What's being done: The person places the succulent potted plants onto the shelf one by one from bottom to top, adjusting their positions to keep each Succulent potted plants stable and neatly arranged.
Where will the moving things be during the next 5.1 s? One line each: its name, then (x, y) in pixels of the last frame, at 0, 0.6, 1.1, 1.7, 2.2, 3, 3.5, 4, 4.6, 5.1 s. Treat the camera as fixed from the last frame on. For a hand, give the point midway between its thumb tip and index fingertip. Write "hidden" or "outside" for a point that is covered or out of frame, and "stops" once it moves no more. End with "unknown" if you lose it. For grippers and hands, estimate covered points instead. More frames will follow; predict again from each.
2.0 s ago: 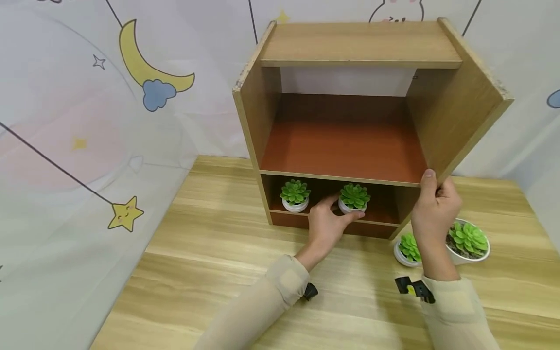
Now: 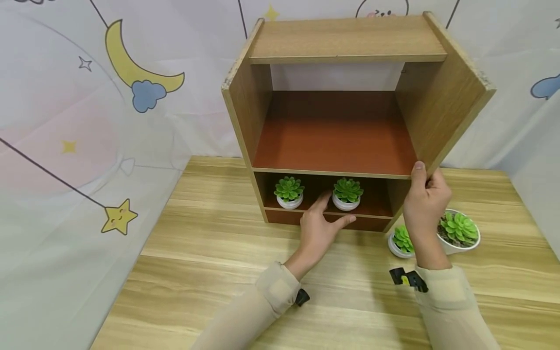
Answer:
left hand: (337, 202) (337, 207) (334, 209) (330, 210) (312, 201) (271, 183) (249, 171) (241, 156) (240, 140) (244, 131)

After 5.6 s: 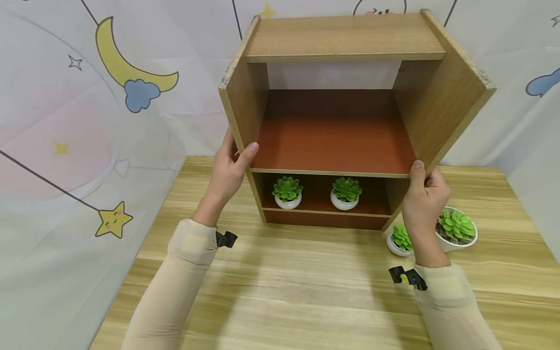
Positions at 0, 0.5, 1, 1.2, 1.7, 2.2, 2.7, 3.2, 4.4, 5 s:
right hand: (407, 169) (406, 168) (409, 173) (410, 173) (406, 161) (404, 161) (398, 169) (389, 188) (403, 210) (417, 226)

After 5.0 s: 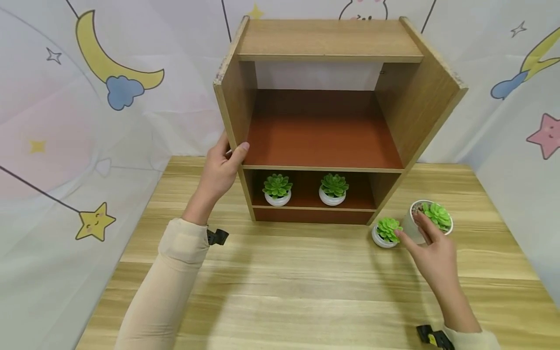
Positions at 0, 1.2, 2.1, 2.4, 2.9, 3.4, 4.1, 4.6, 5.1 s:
small succulent in white pot: (388, 232) (388, 232) (387, 233) (388, 232) (387, 232) (389, 231) (379, 227) (363, 221) (353, 211)
right hand: (400, 219) (389, 235) (382, 233) (382, 233) (381, 233) (382, 232) (375, 229) (359, 224) (351, 215)

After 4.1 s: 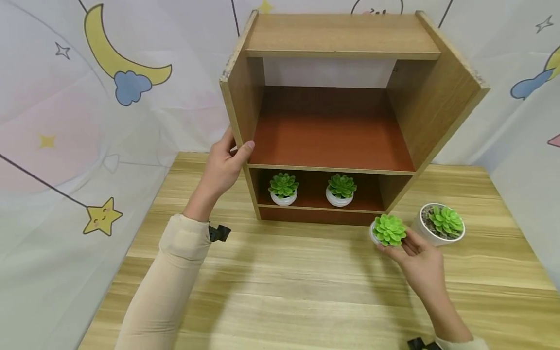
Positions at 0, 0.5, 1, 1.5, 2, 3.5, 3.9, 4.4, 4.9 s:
small succulent in white pot: (388, 231) (372, 225) (362, 214) (340, 192) (323, 175) (293, 138) (287, 136) stops
right hand: (383, 232) (367, 227) (359, 217) (334, 194) (316, 180) (286, 140) (281, 139) stops

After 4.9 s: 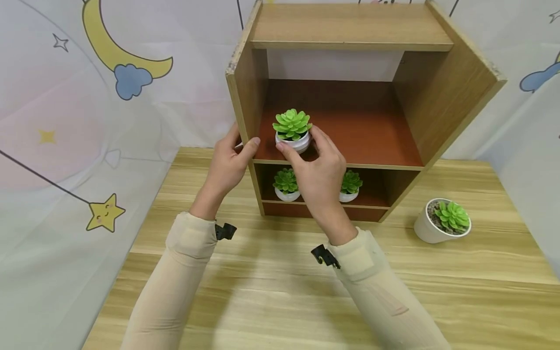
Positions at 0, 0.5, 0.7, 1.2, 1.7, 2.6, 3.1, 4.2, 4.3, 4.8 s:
right hand: (286, 135) (287, 136) (287, 136) (287, 137) (303, 139) (302, 151) (298, 165) (321, 193) (324, 193) (338, 203)

